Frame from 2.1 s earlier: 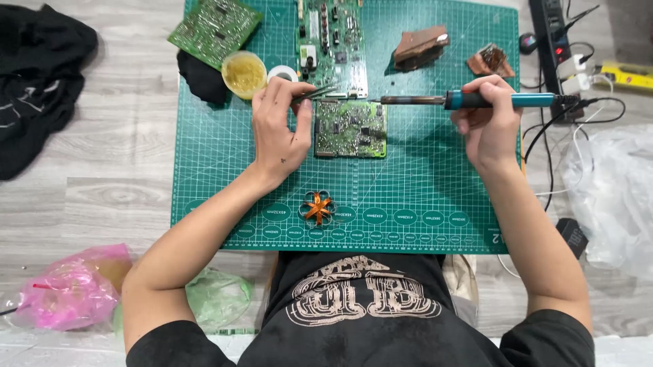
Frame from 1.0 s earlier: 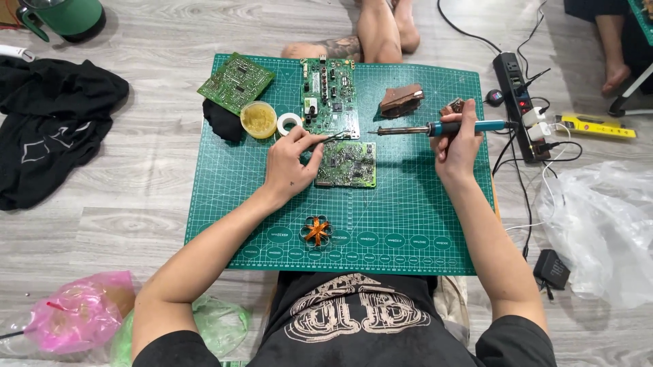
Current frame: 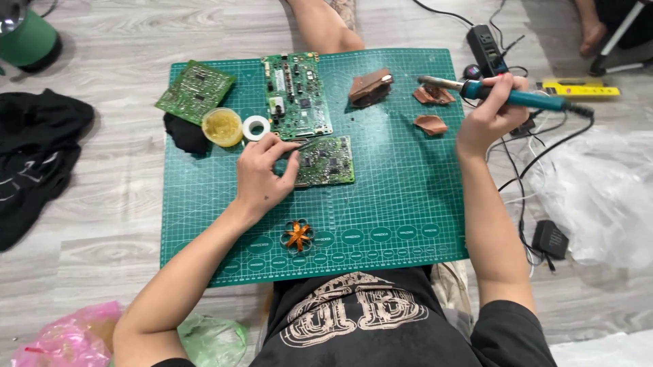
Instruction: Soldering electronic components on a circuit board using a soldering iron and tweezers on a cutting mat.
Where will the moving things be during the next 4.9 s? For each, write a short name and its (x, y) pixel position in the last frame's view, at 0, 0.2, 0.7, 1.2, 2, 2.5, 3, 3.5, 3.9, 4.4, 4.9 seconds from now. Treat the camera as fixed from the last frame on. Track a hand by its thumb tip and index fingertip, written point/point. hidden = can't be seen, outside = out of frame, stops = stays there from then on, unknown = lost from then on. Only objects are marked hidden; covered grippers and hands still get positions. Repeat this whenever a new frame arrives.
teal soldering iron: (488, 92) (490, 88) (480, 86) (475, 92) (478, 90) (476, 91) (415, 113) (381, 118) stops
metal tweezers: (303, 145) (303, 142) (300, 142) (296, 142) (297, 141) (292, 140) (262, 120) (278, 135) (280, 137) stops
left hand: (296, 153)/(300, 149) (294, 152)/(296, 146) (291, 153)/(294, 147) (289, 153)/(293, 144) (289, 151)/(292, 143) (287, 150)/(291, 139) (255, 126)/(264, 123) (271, 139)/(275, 134) (273, 142)/(279, 137) stops
right hand: (512, 72)/(485, 81) (507, 67)/(487, 83) (488, 67)/(477, 81) (489, 75)/(474, 89) (493, 69)/(481, 86) (493, 75)/(478, 88) (432, 91)/(416, 105) (390, 101)/(379, 109) stops

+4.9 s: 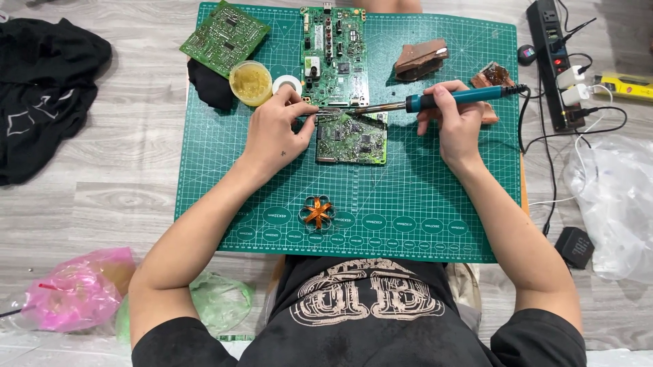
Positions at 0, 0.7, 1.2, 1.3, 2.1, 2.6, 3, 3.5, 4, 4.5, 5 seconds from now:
right hand: (440, 84)/(425, 92) (438, 84)/(425, 91) (433, 89)/(420, 94) (434, 90)/(421, 97) (434, 89)/(421, 95) (434, 90)/(421, 95) (434, 90)/(421, 95) (435, 88)/(421, 94) (433, 88)/(420, 94) (433, 89)/(420, 94) (431, 96)/(420, 98)

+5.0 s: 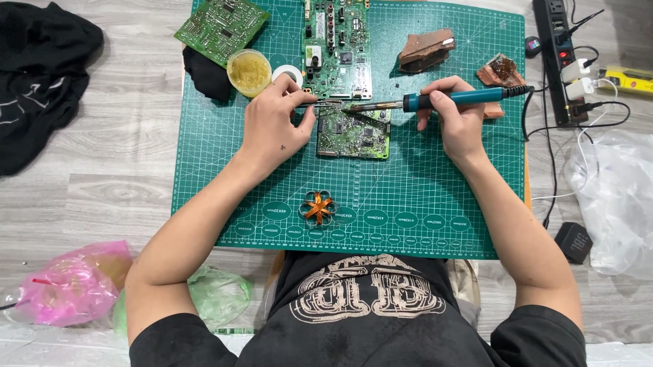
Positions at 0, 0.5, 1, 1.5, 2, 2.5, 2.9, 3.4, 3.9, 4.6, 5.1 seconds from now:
right hand: (434, 89)/(422, 91) (434, 88)/(423, 90) (437, 86)/(424, 87) (438, 77)/(425, 79) (437, 76)/(425, 76) (435, 78)/(423, 78) (435, 78)/(423, 79) (438, 76)/(426, 77) (433, 83)/(421, 83) stops

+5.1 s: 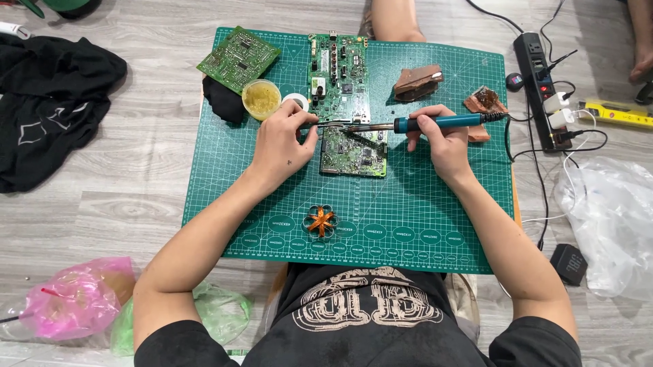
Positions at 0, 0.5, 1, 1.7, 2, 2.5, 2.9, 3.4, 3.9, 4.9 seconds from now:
right hand: (422, 115)/(411, 114) (421, 117)/(409, 117) (422, 116)/(410, 116) (418, 120)/(406, 119) (418, 120)/(407, 119) (419, 120)/(408, 118) (419, 119)/(408, 118) (417, 122)/(406, 119) (416, 122)/(406, 120) (409, 126)/(400, 122)

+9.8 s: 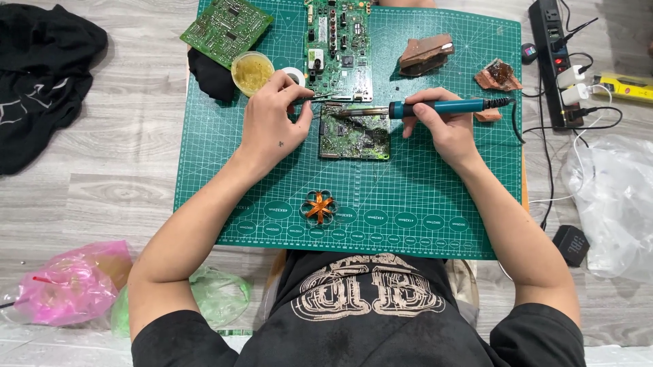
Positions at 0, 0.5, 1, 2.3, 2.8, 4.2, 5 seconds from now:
right hand: (418, 105)/(407, 100) (415, 108)/(405, 103) (414, 110)/(404, 104) (415, 110)/(410, 103) (419, 109)/(414, 103) (420, 108)/(415, 105) (426, 106)/(420, 103)

